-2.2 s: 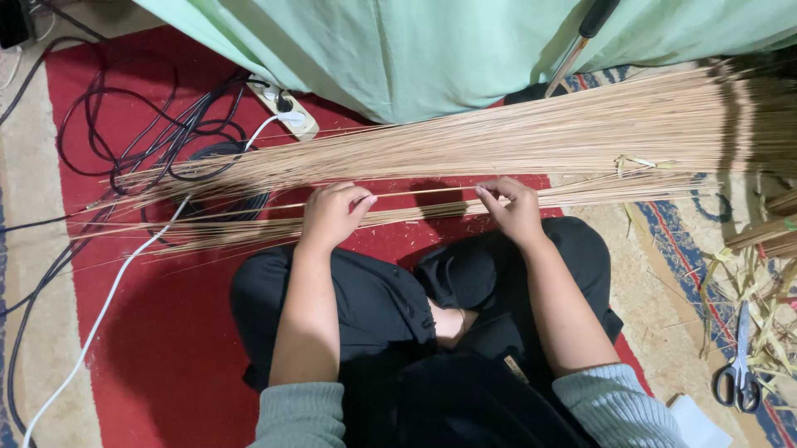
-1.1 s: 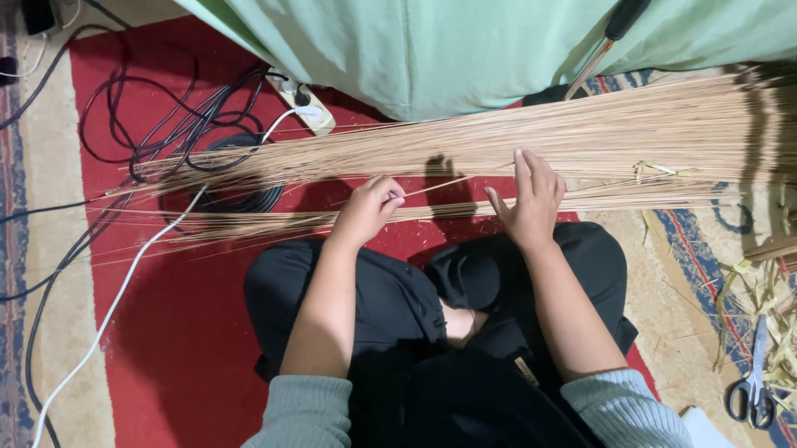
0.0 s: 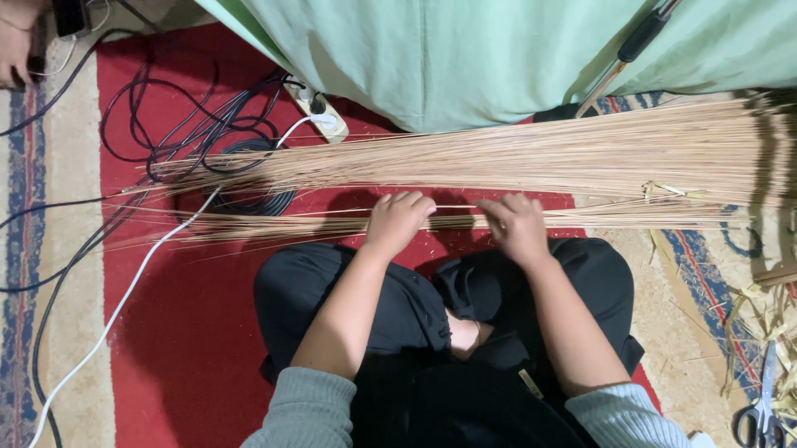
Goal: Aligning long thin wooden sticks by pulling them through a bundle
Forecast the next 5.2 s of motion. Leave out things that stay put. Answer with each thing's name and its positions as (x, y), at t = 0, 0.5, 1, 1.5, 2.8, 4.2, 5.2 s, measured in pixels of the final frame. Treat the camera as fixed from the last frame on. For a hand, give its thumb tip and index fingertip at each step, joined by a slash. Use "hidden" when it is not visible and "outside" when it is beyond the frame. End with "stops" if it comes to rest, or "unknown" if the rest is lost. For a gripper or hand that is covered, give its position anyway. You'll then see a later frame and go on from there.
long thin wooden stick: (446, 207) (445, 206) (449, 219) (455, 220) (454, 225) stops
left hand: (432, 212)/(427, 209) (430, 207)/(420, 207) (445, 224)/(432, 221) (450, 221)/(448, 220) (454, 228)/(451, 224) (441, 217)/(441, 214) (443, 229)/(435, 232)
right hand: (486, 214)/(480, 205) (487, 214)/(489, 209) (470, 226)/(467, 221) (467, 224)/(466, 222) (460, 229)/(462, 227) stops

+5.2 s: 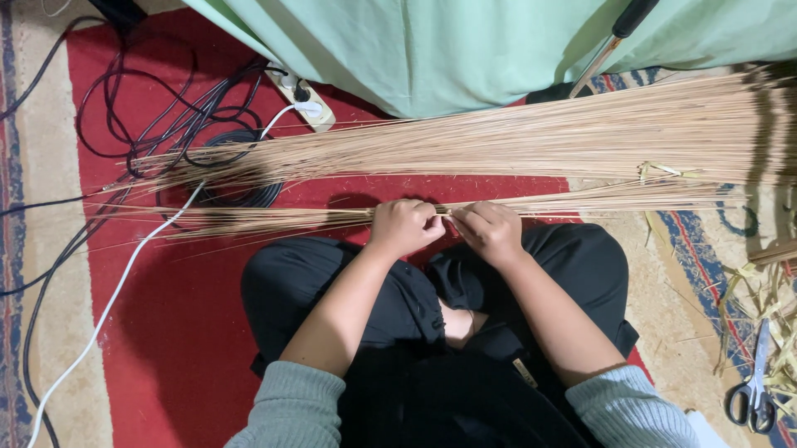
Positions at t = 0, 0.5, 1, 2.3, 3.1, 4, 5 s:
long thin wooden stick: (442, 214) (441, 213) (441, 212) (440, 213) (440, 212) (431, 186) (398, 177)
left hand: (434, 218)/(426, 221) (431, 217)/(425, 218) (424, 215)/(423, 218) (429, 215)/(424, 219) (427, 217)/(422, 220) (415, 191)/(411, 192) (332, 179)/(331, 177)
right hand: (457, 219)/(458, 217) (458, 217)/(460, 214) (458, 215)/(463, 216) (457, 216)/(464, 218) (456, 216)/(468, 219) (497, 192)/(494, 186) (512, 186)/(505, 183)

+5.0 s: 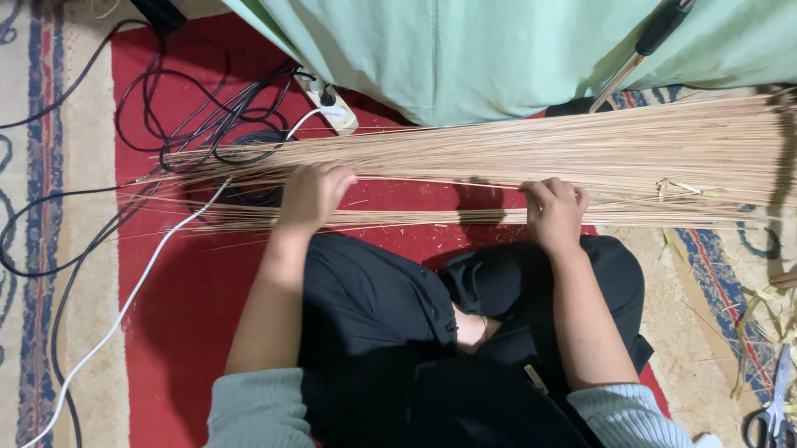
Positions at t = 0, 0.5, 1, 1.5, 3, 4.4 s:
long thin wooden stick: (417, 180) (412, 192) (420, 203) (457, 211) hidden hidden
left hand: (354, 179)/(353, 177) (127, 258)/(143, 255) (122, 233)/(131, 223) (440, 209)/(438, 195) (419, 182)/(418, 174) (432, 135)/(430, 136)
right hand: (529, 194)/(522, 191) (552, 195)/(540, 190) (521, 200)/(517, 199) (486, 218)/(481, 213) (481, 174)/(477, 166) (506, 137)/(501, 132)

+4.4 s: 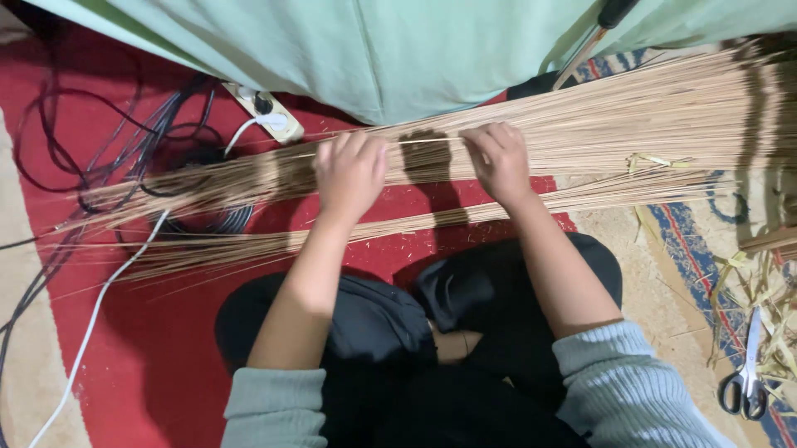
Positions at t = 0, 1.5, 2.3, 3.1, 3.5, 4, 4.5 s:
long thin wooden stick: (413, 141) (416, 192) (422, 196) (418, 198) (419, 198) (417, 198) (428, 203)
left hand: (383, 149)/(381, 151) (373, 202)/(374, 201) (385, 204)/(385, 202) (388, 205)/(389, 202) (387, 205)/(388, 202) (387, 204)/(387, 202) (405, 209)/(403, 206)
right hand: (466, 140)/(460, 136) (516, 178)/(517, 171) (486, 193)/(482, 187) (486, 195)/(484, 196) (486, 196)/(485, 196) (486, 196)/(483, 195) (475, 203)/(472, 196)

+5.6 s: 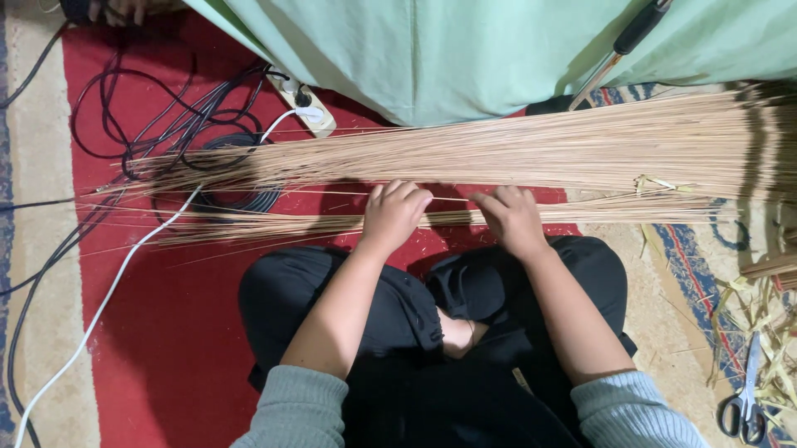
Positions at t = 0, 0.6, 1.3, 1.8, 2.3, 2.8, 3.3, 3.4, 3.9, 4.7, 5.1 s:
long thin wooden stick: (442, 199) (437, 187) (444, 203) (419, 176) (444, 192) (436, 195) (428, 210) hidden hidden hidden hidden
left hand: (428, 201)/(427, 200) (417, 195)/(418, 193) (426, 209)/(424, 207) (330, 172)/(332, 172) (435, 204)/(434, 182) (355, 199)/(359, 203) (367, 205)/(364, 204) (382, 197)/(376, 198) (403, 183)/(401, 173) (399, 176)/(394, 172) (413, 171)/(407, 162)
right hand: (482, 206)/(475, 201) (520, 187)/(510, 179) (483, 205)/(474, 203) (541, 182)/(535, 177) (467, 195)/(459, 192) (513, 198)/(508, 196) (499, 206)/(498, 203) (497, 198)/(498, 193) (488, 170)/(486, 161) (487, 168)/(488, 160) (487, 158)/(484, 156)

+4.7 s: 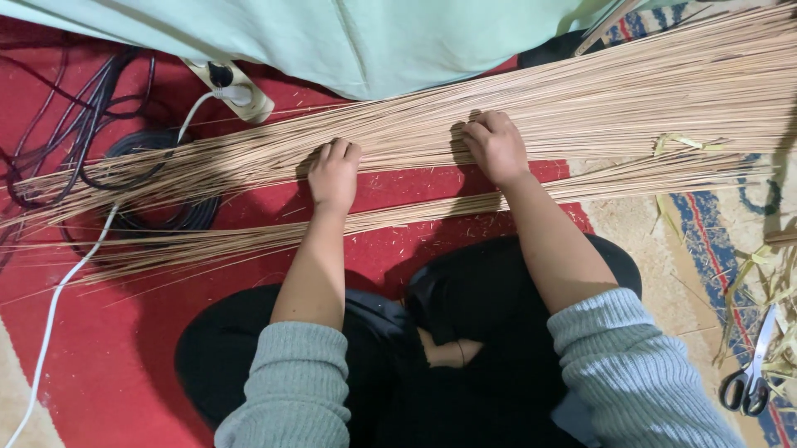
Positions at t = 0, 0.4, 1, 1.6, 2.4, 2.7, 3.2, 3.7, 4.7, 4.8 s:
long thin wooden stick: hidden (412, 134) (396, 170) (386, 194) (400, 213) (378, 195) (395, 208) stops
left hand: (359, 158)/(352, 156) (373, 157)/(364, 147) (324, 193)/(318, 193) (313, 211)/(310, 212) (376, 222)/(373, 217) (325, 208)/(319, 204) (366, 219)/(368, 209) (371, 225)/(370, 222) stops
right hand: (466, 138)/(466, 128) (464, 132)/(461, 129) (485, 157)/(478, 156) (466, 185)/(460, 183) (448, 207)/(444, 208) (492, 188)/(491, 184) (469, 201)/(460, 201) (464, 205)/(456, 203) (460, 205)/(456, 207) (458, 209)/(454, 214)

